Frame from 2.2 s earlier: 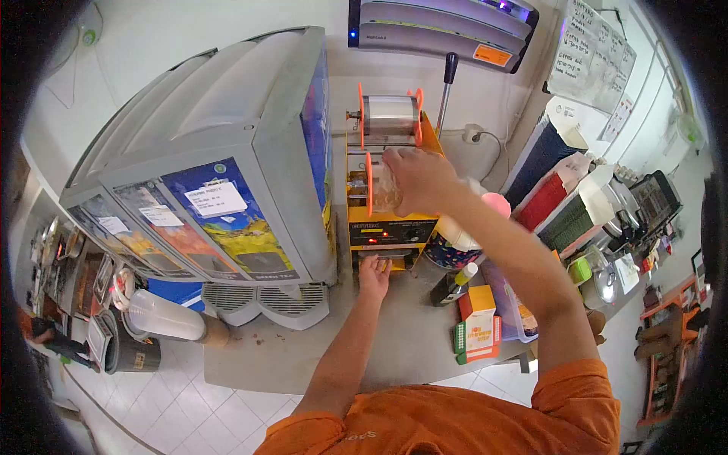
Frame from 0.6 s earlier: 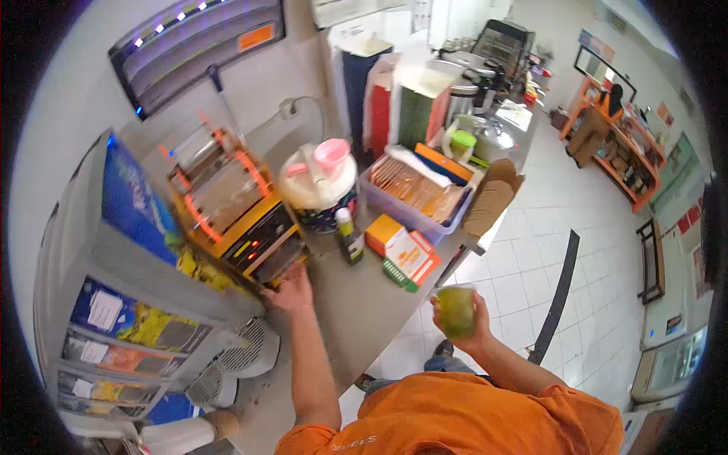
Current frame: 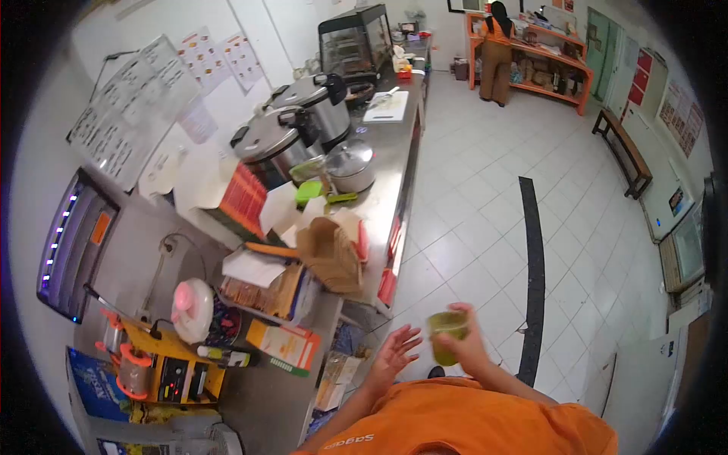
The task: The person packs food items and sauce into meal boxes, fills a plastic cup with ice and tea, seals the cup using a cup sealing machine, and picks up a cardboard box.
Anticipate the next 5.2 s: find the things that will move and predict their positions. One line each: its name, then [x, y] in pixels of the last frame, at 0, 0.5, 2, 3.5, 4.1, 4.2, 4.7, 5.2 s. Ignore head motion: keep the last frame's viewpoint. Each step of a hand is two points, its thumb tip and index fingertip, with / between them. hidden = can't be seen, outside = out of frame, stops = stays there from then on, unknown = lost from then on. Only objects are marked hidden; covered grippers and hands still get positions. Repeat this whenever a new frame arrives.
plastic cup of green tea: [448, 337] [414, 208] [412, 74] [389, 77] stops
left hand: [395, 346]/[405, 331] [405, 196]/[424, 194] [417, 74]/[409, 73] [534, 157]/[536, 163] [564, 219]/[566, 224] [570, 223]/[570, 227] [556, 293]/[556, 295] [529, 368]/[531, 369]
right hand: [442, 333]/[450, 304] [452, 186]/[450, 181] [463, 70]/[463, 71] [475, 116]/[475, 118] [467, 188]/[464, 185] [465, 206]/[461, 202] [460, 261]/[455, 262] [487, 253]/[483, 252]

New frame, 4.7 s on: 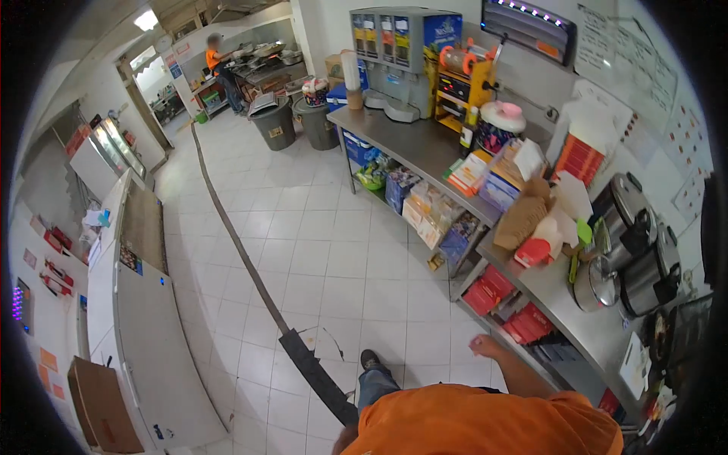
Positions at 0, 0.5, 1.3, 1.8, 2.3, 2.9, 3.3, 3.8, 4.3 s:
left hand: [357, 419]/[355, 418] [327, 338]/[323, 340] [454, 361]/[452, 357] [524, 402]/[523, 397] [616, 421]/[614, 419] [634, 429]/[633, 428] [652, 411]/[652, 406] [659, 402]/[657, 404] unknown
right hand: [470, 351]/[472, 348] [462, 369]/[463, 370] outside outside outside outside unknown

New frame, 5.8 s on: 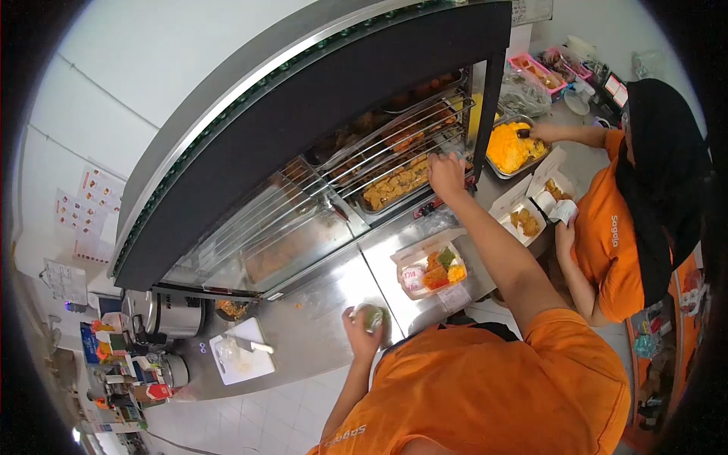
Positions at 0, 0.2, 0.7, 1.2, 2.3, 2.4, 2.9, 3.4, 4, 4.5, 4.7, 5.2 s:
plastic cup of green tea: [370, 318] [391, 315] [401, 306] [401, 306] hidden hidden hidden hidden hidden hidden hidden hidden
left hand: [379, 325]/[367, 308] [400, 326]/[393, 307] [374, 253]/[336, 236] [418, 206]/[399, 189] [527, 301]/[525, 296] [536, 369]/[538, 365] [532, 401]/[529, 388] [584, 406]/[580, 406] [639, 410]/[638, 406] [646, 393]/[644, 394] unknown
right hand: [431, 168]/[433, 161] [412, 172]/[418, 168] [426, 229]/[428, 222] [600, 374]/[608, 351] outside outside outside outside outside outside unknown

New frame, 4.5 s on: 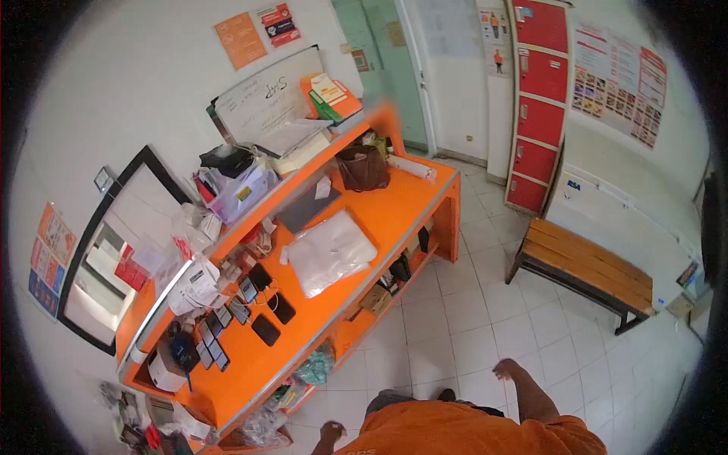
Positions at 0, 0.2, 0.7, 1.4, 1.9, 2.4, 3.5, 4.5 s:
left hand: [340, 422]/[342, 424] [348, 366]/[347, 366] [310, 276]/[292, 279] [315, 267]/[306, 270] [433, 340]/[431, 351] [537, 306]/[543, 308] [642, 324]/[639, 321] unknown
right hand: [493, 373]/[491, 373] [469, 322]/[468, 323] [391, 255]/[391, 253] [356, 230]/[360, 222] [370, 226]/[365, 227] [373, 268]/[362, 265] [556, 441]/[549, 440] unknown

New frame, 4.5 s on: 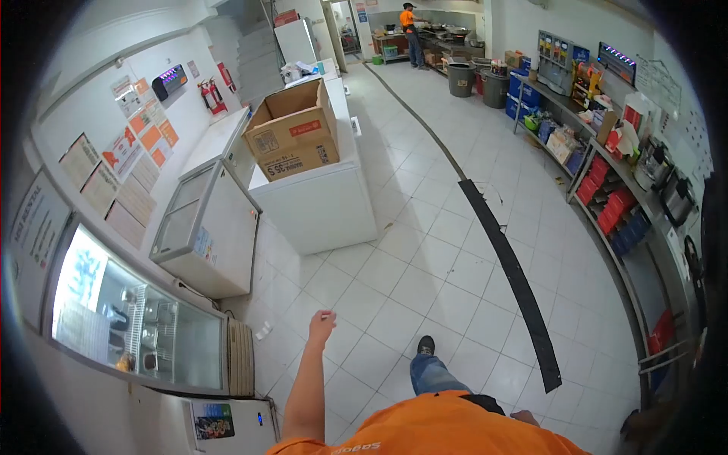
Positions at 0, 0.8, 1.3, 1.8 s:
open cardboard box: [293, 131] [301, 119] [321, 111] [320, 98]
left hand: [334, 314]/[331, 314] [286, 108]/[293, 117] [328, 86]/[327, 95] [338, 82]/[335, 88]
right hand: [505, 421]/[505, 419] [464, 180]/[464, 183] [494, 201]/[497, 206] [453, 104]/[453, 104]

